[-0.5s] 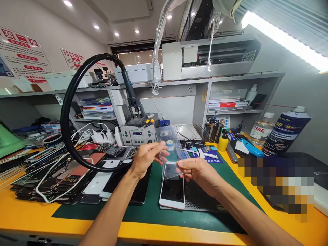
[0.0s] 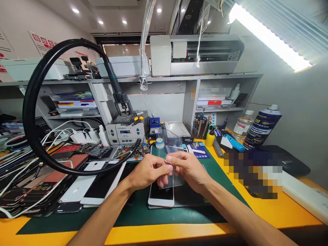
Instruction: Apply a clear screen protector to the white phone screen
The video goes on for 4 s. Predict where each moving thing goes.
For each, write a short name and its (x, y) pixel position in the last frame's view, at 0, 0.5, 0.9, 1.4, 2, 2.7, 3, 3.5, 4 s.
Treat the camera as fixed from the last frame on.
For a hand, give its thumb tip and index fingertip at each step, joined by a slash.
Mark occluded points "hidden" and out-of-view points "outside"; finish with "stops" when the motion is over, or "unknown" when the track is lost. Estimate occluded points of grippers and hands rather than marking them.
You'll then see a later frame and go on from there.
clear screen protector film: (167, 164) (172, 161) (173, 165) (175, 162) (174, 155) (160, 143) (161, 143) (161, 144) (161, 147)
left hand: (175, 167)/(170, 178) (175, 167)/(172, 181) (176, 172)/(173, 184) (177, 175)/(172, 186) (173, 161)/(171, 178) (168, 151)/(174, 161) (169, 152)/(174, 166) (167, 152)/(172, 165) (170, 152)/(173, 151)
right hand: (167, 158)/(166, 161) (175, 148)/(169, 158) (168, 161)/(169, 165) (177, 151)/(178, 155) (184, 139)/(176, 152) (170, 152)/(172, 161) (175, 148)/(173, 161) (177, 149)/(175, 154) (170, 157)/(169, 162)

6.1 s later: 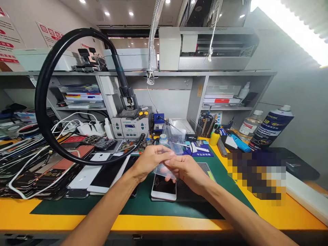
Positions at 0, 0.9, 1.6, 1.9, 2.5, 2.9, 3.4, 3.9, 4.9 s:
clear screen protector film: (172, 154) (188, 143) (185, 146) (188, 145) (184, 153) (186, 153) (182, 155) (183, 154) (182, 147)
left hand: (175, 152)/(173, 155) (179, 153)/(179, 160) (179, 155)/(178, 167) (181, 157)/(180, 170) (180, 157)/(176, 173) (181, 157)/(179, 171) (180, 155)/(180, 166) (182, 156)/(182, 167) (181, 155)/(180, 164)
right hand: (164, 162)/(164, 170) (178, 146)/(176, 144) (187, 139)/(187, 140) (179, 146)/(177, 145) (178, 149)/(177, 150) (186, 140)/(185, 142) (179, 147)/(177, 148) (192, 135)/(188, 138) (191, 139)/(191, 141)

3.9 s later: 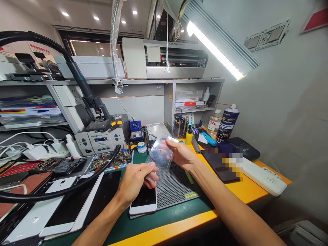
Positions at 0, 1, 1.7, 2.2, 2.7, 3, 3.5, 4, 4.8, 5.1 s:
clear screen protector film: (159, 160) (156, 153) (157, 159) (137, 146) (138, 153) (135, 151) (139, 156) (133, 152) (127, 156) (125, 157)
left hand: (157, 162)/(159, 173) (155, 161)/(157, 170) (161, 168)/(160, 179) (146, 155)/(156, 154) (140, 151)/(147, 150) (130, 146)/(138, 146) (140, 150)/(147, 150) (127, 144)/(134, 143) (113, 141)/(116, 141) (103, 138)/(115, 143)
right hand: (165, 139)/(162, 143) (165, 144)/(165, 145) (153, 159)/(154, 163) (150, 159)/(147, 168) (145, 165)/(145, 178) (143, 167)/(144, 182) (143, 166)/(143, 180) (141, 169)/(141, 182) stops

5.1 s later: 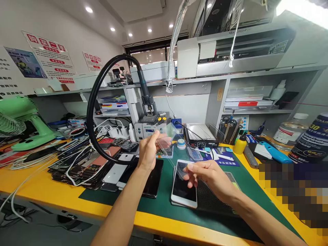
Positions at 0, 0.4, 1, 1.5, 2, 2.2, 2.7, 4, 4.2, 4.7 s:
clear screen protector film: (173, 149) (180, 152) (175, 157) (175, 157) (172, 166) (173, 163) (177, 157) stops
left hand: (158, 129)/(166, 135) (186, 147)/(188, 149) (168, 137)/(170, 139) (160, 132)/(168, 139) (166, 140)/(166, 147) (166, 139)/(167, 146) (165, 135)/(157, 149) (172, 137)/(177, 144) (166, 133)/(175, 142) (159, 132)/(165, 136)
right hand: (188, 166)/(185, 176) (188, 165)/(187, 176) (186, 167)/(186, 180) (189, 167)/(189, 178) (189, 173)/(190, 185) (190, 170)/(185, 172) (196, 160)/(190, 161) (186, 175)/(182, 176) (186, 175)/(182, 177) (189, 168)/(186, 170)

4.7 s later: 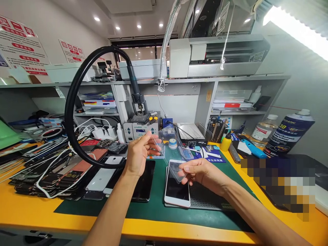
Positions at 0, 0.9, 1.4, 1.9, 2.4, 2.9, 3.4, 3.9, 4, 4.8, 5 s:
clear screen protector film: (170, 157) (177, 156) (183, 153) (176, 152) (174, 151) (177, 151) (177, 151) (182, 147) (187, 145) (195, 153) (196, 155)
left hand: (152, 132)/(158, 137) (168, 150)/(169, 154) (165, 146)/(166, 151) (158, 138)/(160, 141) (153, 133)/(155, 136) (165, 139)/(170, 141) (168, 141)/(170, 143) (172, 144)/(174, 147) (184, 155)/(183, 160) (189, 173)/(183, 185) (189, 171)/(183, 183)
right hand: (183, 168)/(179, 170) (184, 163)/(179, 163) (189, 160)/(182, 160) (187, 166)/(180, 165) (183, 167)/(178, 167) (183, 163)/(178, 162) (182, 167)/(178, 171) (186, 159)/(180, 158) (188, 156)/(182, 155) (203, 146)/(201, 148) (204, 144)/(200, 145)

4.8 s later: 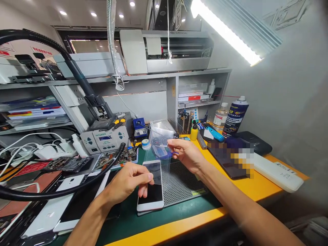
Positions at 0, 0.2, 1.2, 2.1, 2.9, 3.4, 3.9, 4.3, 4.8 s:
clear screen protector film: (161, 152) (162, 153) (163, 158) (161, 160) (154, 153) (161, 135) (164, 126) (161, 130) (163, 122)
left hand: (156, 175)/(152, 188) (155, 172)/(152, 186) (157, 178)/(156, 191) (154, 175)/(152, 190) (152, 167)/(152, 179) (138, 151)/(142, 156) (126, 148)/(130, 151) stops
right hand: (168, 142)/(167, 144) (168, 141)/(166, 142) (167, 141)/(166, 144) (169, 140)/(167, 142) (175, 131)/(168, 141) (172, 123)/(172, 127) (170, 123)/(172, 121) (168, 138)/(165, 132) (174, 120)/(172, 118)

